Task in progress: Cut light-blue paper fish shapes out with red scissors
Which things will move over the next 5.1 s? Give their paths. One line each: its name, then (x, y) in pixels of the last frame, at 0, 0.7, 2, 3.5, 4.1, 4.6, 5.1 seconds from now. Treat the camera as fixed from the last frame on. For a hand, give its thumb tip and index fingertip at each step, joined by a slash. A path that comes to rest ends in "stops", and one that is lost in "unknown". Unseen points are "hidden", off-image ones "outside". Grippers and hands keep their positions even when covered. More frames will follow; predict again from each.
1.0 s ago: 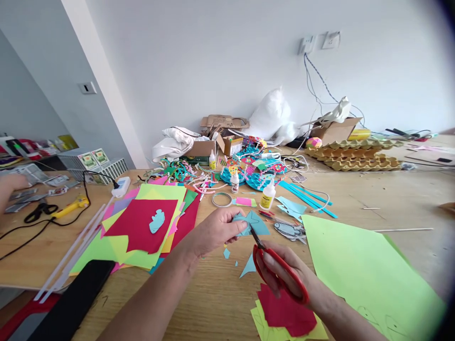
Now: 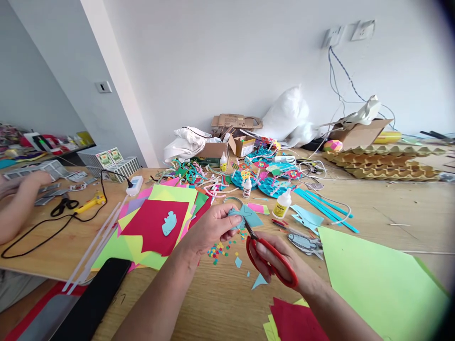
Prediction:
left hand: (244, 217)/(236, 224) (244, 214)/(235, 223) (243, 223)/(237, 227) (248, 216)/(248, 227) (247, 216)/(244, 226) stops
right hand: (250, 241)/(264, 266) (247, 239)/(255, 263) (244, 243)/(259, 261) (257, 238)/(261, 271) (250, 241)/(256, 263) (248, 240)/(254, 260) (248, 240)/(254, 259)

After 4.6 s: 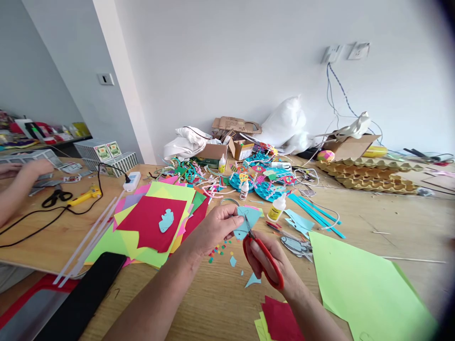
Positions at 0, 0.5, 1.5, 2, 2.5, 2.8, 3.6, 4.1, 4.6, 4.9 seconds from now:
red-handled scissors: (260, 254) (260, 254) (261, 256) (262, 256) (259, 259) (258, 260) (261, 262) stops
light-blue paper fish: (246, 221) (246, 221) (247, 223) (248, 222) (245, 225) (249, 223) (253, 226) (255, 226) stops
right hand: (247, 239)/(251, 258) (247, 238)/(250, 257) (247, 238)/(251, 257) (249, 238)/(253, 257) (246, 241)/(252, 261) (247, 240)/(249, 262) (250, 241)/(248, 261) (251, 240)/(252, 263) (252, 241)/(255, 267) (253, 241)/(254, 267)

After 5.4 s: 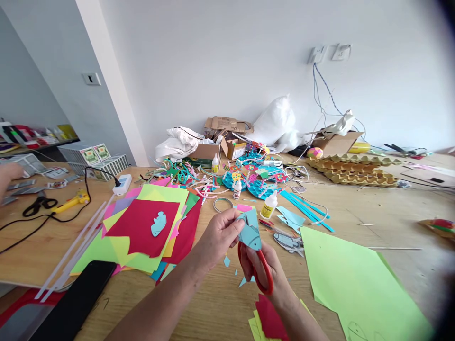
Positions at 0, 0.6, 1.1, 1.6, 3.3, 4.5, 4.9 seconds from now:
red-handled scissors: (255, 264) (255, 266) (256, 267) (258, 266) (278, 301) (275, 224) (266, 233)
light-blue paper fish: (250, 230) (250, 232) (247, 235) (241, 238) (236, 265) (237, 216) (228, 214)
left hand: (248, 220)/(240, 231) (246, 219)/(240, 233) (245, 220)/(236, 232) (240, 223)/(232, 234) (248, 252)/(237, 255) (249, 219)/(242, 226) (239, 219)/(231, 231)
right hand: (245, 242)/(245, 265) (245, 241)/(242, 261) (244, 245)/(247, 265) (244, 247)/(244, 264) (270, 290)/(270, 308) (252, 218)/(260, 220) (245, 226)/(252, 234)

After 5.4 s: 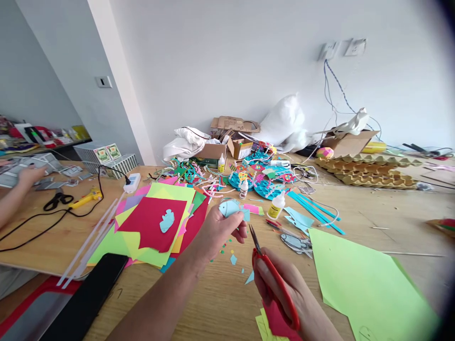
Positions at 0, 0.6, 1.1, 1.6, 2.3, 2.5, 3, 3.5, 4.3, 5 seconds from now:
red-handled scissors: (269, 275) (263, 267) (264, 267) (265, 267) (270, 269) (271, 270) (271, 273) stops
light-blue paper fish: (232, 209) (234, 211) (235, 211) (236, 212) (237, 213) (237, 213) (238, 213) (239, 216) (238, 221) (237, 226)
left hand: (247, 213)/(245, 223) (247, 212)/(247, 222) (249, 214)/(247, 224) (251, 215)/(248, 224) (252, 216)/(250, 227) (253, 218)/(250, 227) (249, 217)/(245, 223) (251, 220)/(246, 227) (248, 220)/(243, 221) (245, 230)/(246, 228)
right hand: (249, 257)/(261, 283) (247, 247)/(255, 274) (249, 248)/(255, 275) (249, 245)/(256, 273) (253, 250)/(260, 275) (253, 250)/(261, 276) (249, 253)/(262, 276) (251, 255)/(262, 278) (251, 258)/(266, 280) (253, 263)/(270, 285)

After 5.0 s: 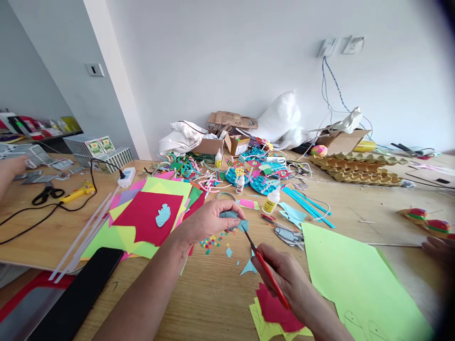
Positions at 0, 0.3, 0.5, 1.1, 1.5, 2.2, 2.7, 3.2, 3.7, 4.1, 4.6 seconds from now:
light-blue paper fish: (233, 219) (234, 220) (235, 220) (244, 231) (247, 233) (247, 234) (249, 236) stops
left hand: (242, 223)/(243, 221) (243, 221)/(242, 220) (245, 219)/(241, 218) (258, 221)/(249, 224) (258, 221)/(248, 225) (257, 223)/(248, 226) (257, 224)/(248, 227) stops
right hand: (249, 255)/(264, 275) (248, 254)/(259, 273) (247, 251)/(259, 270) (252, 246)/(260, 267) (254, 244)/(260, 267) (254, 243)/(257, 265) (253, 246)/(256, 267) stops

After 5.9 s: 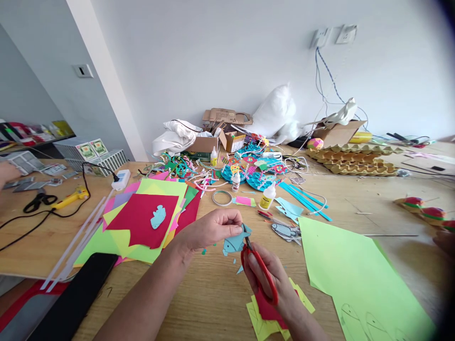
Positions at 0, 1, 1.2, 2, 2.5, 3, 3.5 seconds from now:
red-handled scissors: (257, 266) (266, 287) (266, 292) (266, 285) (276, 262) (282, 257) (279, 270)
light-blue paper fish: (235, 241) (238, 258) (240, 262) (198, 237) (195, 246) (162, 213) (159, 216)
left hand: (246, 232)/(237, 233) (251, 252)/(240, 249) (252, 258)/(241, 254) (205, 229)/(209, 223) (195, 244)/(208, 237) (161, 217)/(167, 210) (221, 249)/(229, 247)
right hand: (244, 251)/(248, 272) (253, 268)/(258, 291) (251, 274)/(257, 297) (248, 279)/(264, 297) (264, 249)/(275, 277) (272, 242)/(278, 267) (260, 265)/(275, 279)

